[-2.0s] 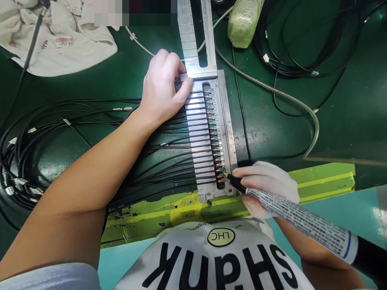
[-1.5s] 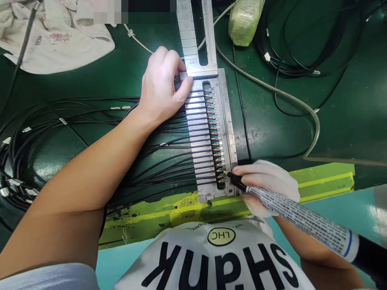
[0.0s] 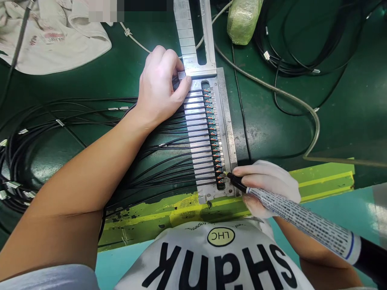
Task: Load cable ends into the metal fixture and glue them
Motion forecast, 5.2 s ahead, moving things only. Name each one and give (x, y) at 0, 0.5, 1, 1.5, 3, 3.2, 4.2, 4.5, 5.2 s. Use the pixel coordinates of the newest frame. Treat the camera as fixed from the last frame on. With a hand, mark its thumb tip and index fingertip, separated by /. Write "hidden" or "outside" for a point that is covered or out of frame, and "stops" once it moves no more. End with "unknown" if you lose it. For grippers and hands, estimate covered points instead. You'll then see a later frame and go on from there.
black glue dispenser syringe with white label: (307, 221) (309, 225) (309, 225) (313, 226) (344, 221) (353, 211) (361, 209) (359, 208) (341, 227)
left hand: (191, 81)/(182, 77) (187, 82)/(182, 77) (190, 81)/(183, 77) (188, 83)/(183, 76) (194, 194)/(201, 185) (195, 192)/(201, 184) (190, 195)/(208, 184) (187, 193)/(204, 184) (204, 204)/(218, 192)
right hand: (241, 192)/(243, 185) (242, 194)/(244, 187) (242, 196)/(243, 189) (246, 199)/(246, 189) (269, 204)/(266, 191) (294, 200)/(282, 187) (305, 198)/(290, 187) (305, 199)/(292, 187) (277, 208)/(274, 192)

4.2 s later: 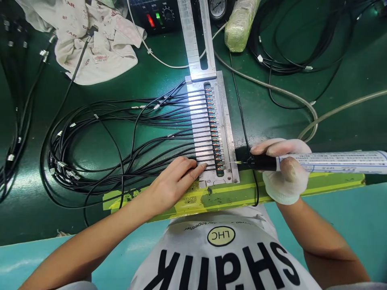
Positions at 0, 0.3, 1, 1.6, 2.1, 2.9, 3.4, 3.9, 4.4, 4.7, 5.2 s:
black glue dispenser syringe with white label: (324, 163) (320, 160) (311, 183) (293, 199) (290, 197) stops
left hand: (191, 177)/(206, 165) (188, 175)/(203, 166) (203, 186)/(215, 173) (208, 187)/(215, 172) stops
right hand: (280, 162)/(270, 155) (279, 161)/(271, 154) (259, 174)/(258, 164) (240, 178)/(242, 172) (238, 177)/(240, 170) (239, 177)/(240, 171) (240, 179)/(241, 172) (240, 178)/(240, 171) stops

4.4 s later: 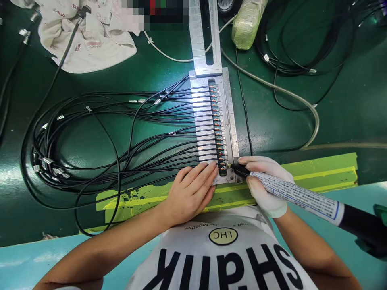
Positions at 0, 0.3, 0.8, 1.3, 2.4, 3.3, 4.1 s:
black glue dispenser syringe with white label: (301, 197) (301, 196) (301, 196) (302, 198) (301, 198) (302, 206) (305, 208)
right hand: (245, 176)/(246, 170) (245, 175)/(248, 169) (244, 176)/(247, 169) (245, 178)/(247, 172) (246, 177)/(248, 169) (245, 183)/(247, 175) (247, 184)/(247, 178)

